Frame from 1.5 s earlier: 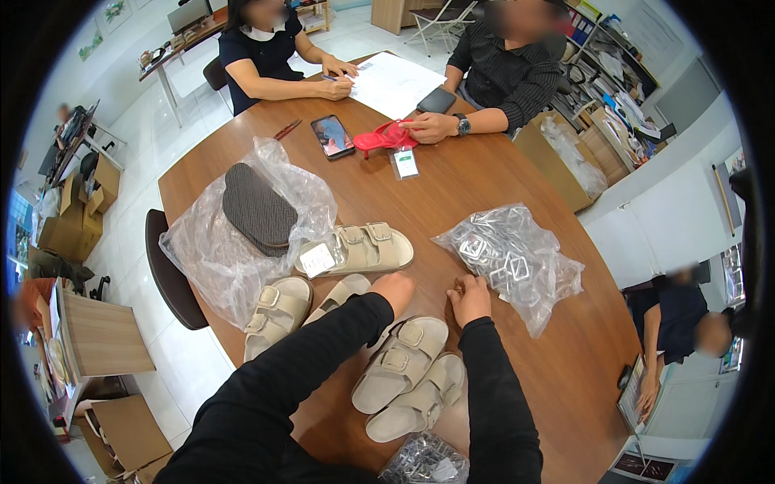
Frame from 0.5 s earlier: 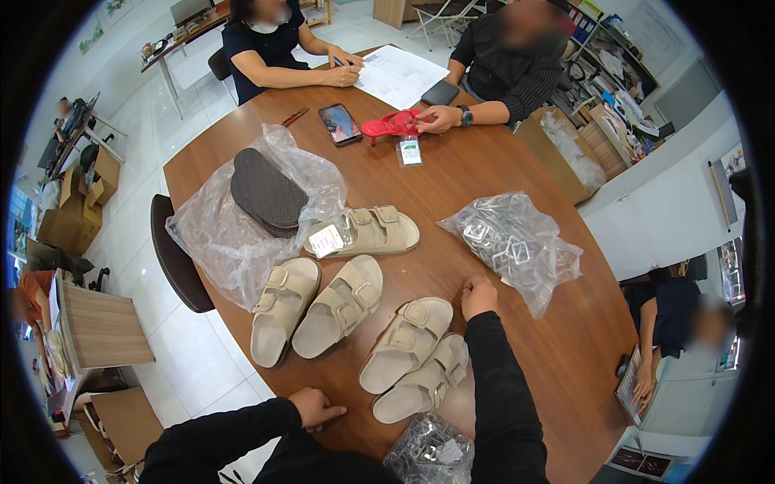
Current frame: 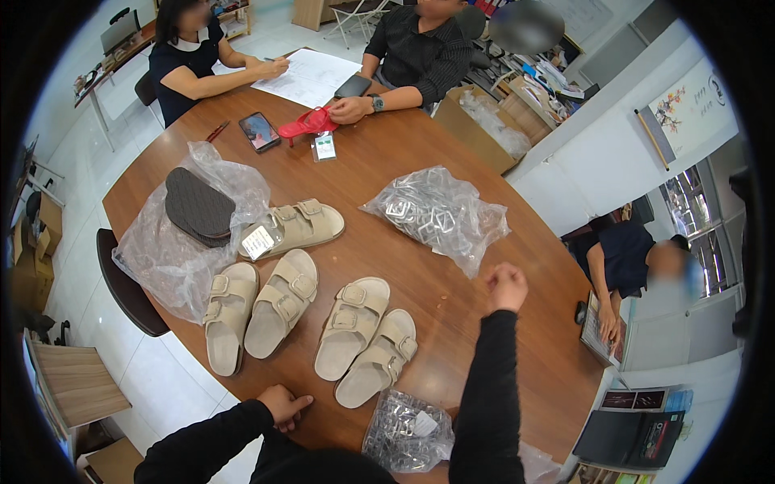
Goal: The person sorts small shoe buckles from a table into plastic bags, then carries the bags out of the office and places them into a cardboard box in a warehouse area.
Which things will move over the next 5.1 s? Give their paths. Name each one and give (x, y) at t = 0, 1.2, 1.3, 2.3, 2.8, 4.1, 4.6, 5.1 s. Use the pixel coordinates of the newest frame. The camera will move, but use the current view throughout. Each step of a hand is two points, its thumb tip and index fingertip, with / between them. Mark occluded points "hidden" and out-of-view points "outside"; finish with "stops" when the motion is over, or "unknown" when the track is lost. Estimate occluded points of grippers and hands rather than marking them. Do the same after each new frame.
clear bag of large silver buckles: (434, 213) (434, 213) (434, 213) (434, 213) (435, 212) (440, 212) (512, 287) hidden
left hand: (310, 399)/(295, 421) (313, 398)/(297, 424) (313, 398)/(297, 424) (316, 395)/(299, 419) (317, 394)/(298, 421) (318, 389)/(300, 417) (316, 388)/(302, 409) (348, 457)/(347, 414)
right hand: (496, 269)/(497, 266) (432, 295)/(436, 295) (427, 291)/(430, 292) (489, 244)/(486, 246) (480, 236)/(480, 230) (481, 231)/(478, 231) (579, 218)/(573, 224) outside

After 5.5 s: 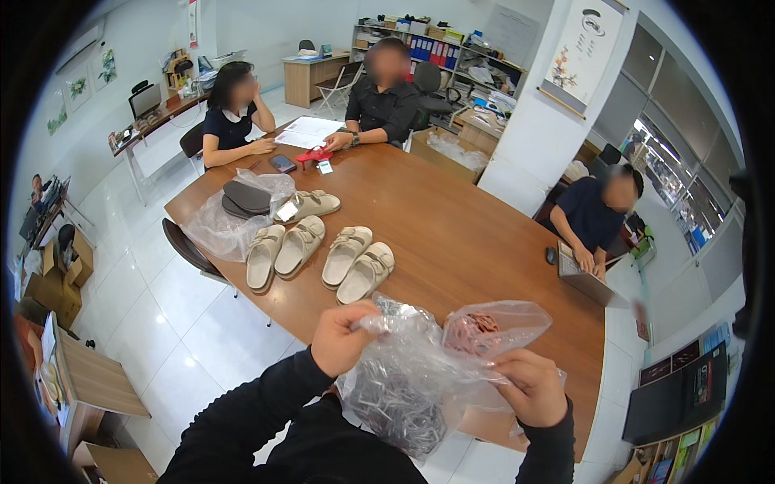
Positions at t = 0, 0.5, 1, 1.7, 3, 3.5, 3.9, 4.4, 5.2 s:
clear bag of large silver buckles: (400, 385) (455, 398) (458, 394) (451, 423) (455, 417) (445, 403) (477, 402) (468, 416) (469, 427)
left hand: (384, 333)/(385, 332) (429, 348)/(431, 335) (430, 379)/(439, 357) (475, 401)/(477, 393) (489, 384)/(489, 385) (493, 402)/(502, 389) (505, 384)/(505, 382) (504, 399)/(503, 390) (517, 389)/(502, 392)
right hand: (494, 385)/(496, 374) (546, 412)/(545, 413) (531, 413)/(537, 403) (488, 400)/(490, 398) (502, 386)/(494, 381) (515, 379)/(506, 375) (535, 369)/(526, 361) (509, 405)/(522, 394) (506, 418)/(514, 424)

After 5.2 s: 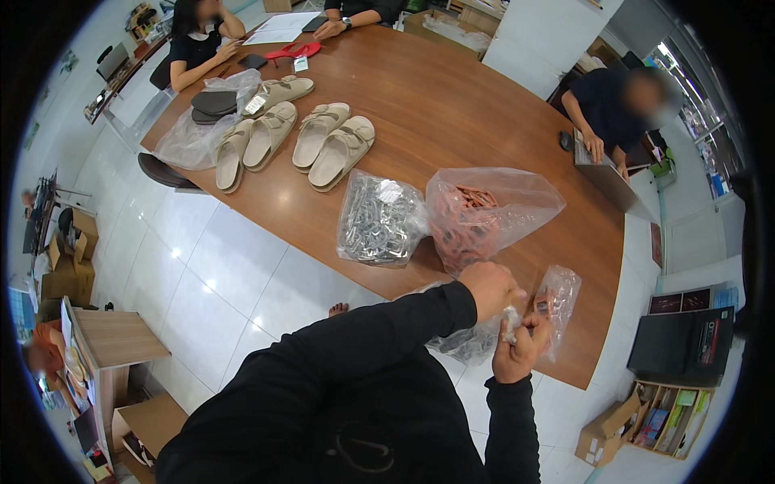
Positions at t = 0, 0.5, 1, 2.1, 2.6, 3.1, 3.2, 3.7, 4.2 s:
clear bag of large silver buckles: (463, 334) (469, 328) (511, 336) (501, 302) stops
clear bag of small silver buckles: (380, 220) (380, 220) (380, 220) (380, 220) (391, 225) (392, 227) (393, 228) (390, 226) (379, 240)
left hand: (522, 292)/(503, 293) (513, 320)/(512, 314) (476, 297)/(483, 309) (434, 304)/(433, 290) (400, 202)/(384, 191) (398, 211)/(387, 202) (400, 217)/(389, 205) (391, 200)/(391, 197) (381, 208)/(387, 198)
right hand: (507, 327)/(516, 337) (506, 338)/(519, 322) (573, 348)/(566, 332) (531, 324)/(531, 321) (421, 286)/(423, 279) (391, 284)/(392, 280) (389, 288)/(391, 284) (409, 281)/(408, 279) (397, 259)/(397, 247)

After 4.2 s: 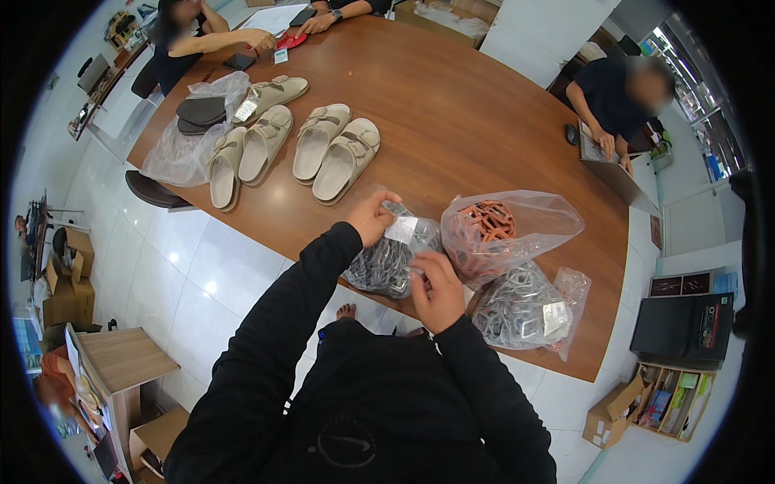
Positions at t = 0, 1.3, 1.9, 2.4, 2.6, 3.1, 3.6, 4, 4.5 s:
clear bag of small silver buckles: (391, 252) (399, 255) (394, 256) (387, 252) (389, 251) (387, 252) (381, 275) (372, 293) (328, 271)
left hand: (391, 219)/(397, 208) (405, 249)/(406, 240) (404, 237)/(402, 231) (361, 224)/(359, 222) (352, 234)/(352, 231) (361, 240)/(360, 240) (362, 237)/(366, 242) (367, 274)/(381, 274) (315, 253)/(329, 245)
right hand: (415, 279)/(415, 267) (436, 255)/(434, 246) (435, 255)/(439, 244) (419, 247)/(425, 242) (429, 243)/(435, 239) (418, 250)/(425, 245) (398, 269)/(397, 266) (402, 281)/(407, 271) (352, 274)/(358, 266)

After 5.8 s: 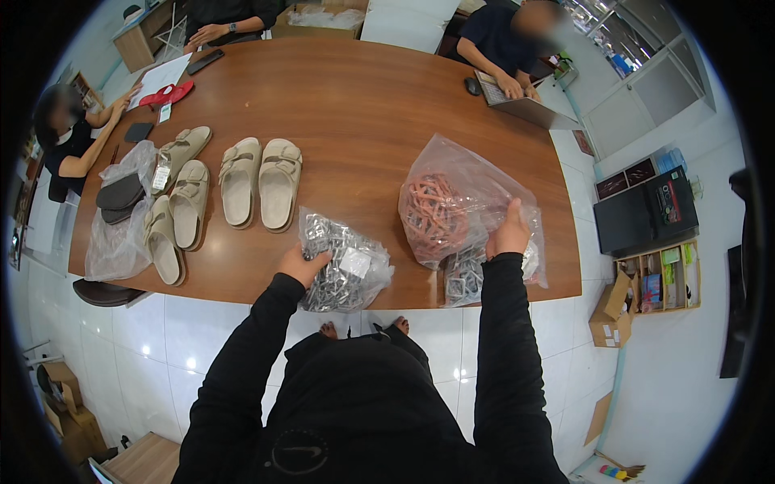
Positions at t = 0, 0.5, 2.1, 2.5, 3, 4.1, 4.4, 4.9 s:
clear bag of large silver buckles: (470, 273) (470, 273) (499, 259) (514, 255) (519, 249) (542, 258) stops
large clear bag of orange buckles: (446, 208) (424, 213) (417, 226) (416, 222) (396, 231) (394, 237) (410, 234) (412, 232)
left hand: (326, 258)/(314, 242) (388, 195)/(381, 168) (361, 196)/(377, 187) (360, 193)/(377, 184) (340, 208)/(354, 197) (347, 254)/(340, 226) (356, 212)/(363, 189) (351, 157)/(381, 146)
right hand: (520, 199)/(505, 197) (488, 221)/(478, 215) (522, 251)/(523, 244) (527, 250)/(529, 240) (445, 286)/(456, 262) (449, 252)/(457, 219) (492, 216)/(478, 200) (522, 209)/(503, 182)

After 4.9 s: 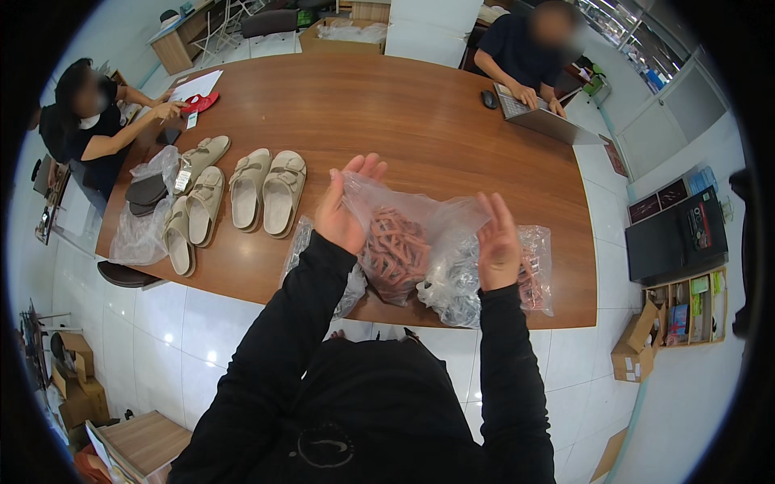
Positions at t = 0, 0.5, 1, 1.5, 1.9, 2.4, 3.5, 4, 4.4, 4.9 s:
large clear bag of orange buckles: (396, 246) (399, 256) (398, 261) (403, 258) (402, 263) (401, 264) (409, 263) (410, 261) (410, 261) (416, 239)
left hand: (328, 171)/(361, 160) (387, 183)/(393, 210) (413, 217)/(409, 212) (400, 223)/(406, 226) (421, 234)/(414, 227) (416, 211)/(407, 207) (425, 213)/(425, 179) (430, 201)/(418, 214) (413, 211)/(401, 213) (288, 273)/(271, 271)
right hand: (505, 226)/(494, 197) (456, 198)/(434, 193) (446, 198)/(432, 207) (425, 210)/(413, 203) (421, 209)/(422, 209) (423, 227)/(420, 223) (439, 226)/(442, 216) (435, 219)/(447, 222) (425, 273)/(438, 269) (436, 217)/(448, 215)

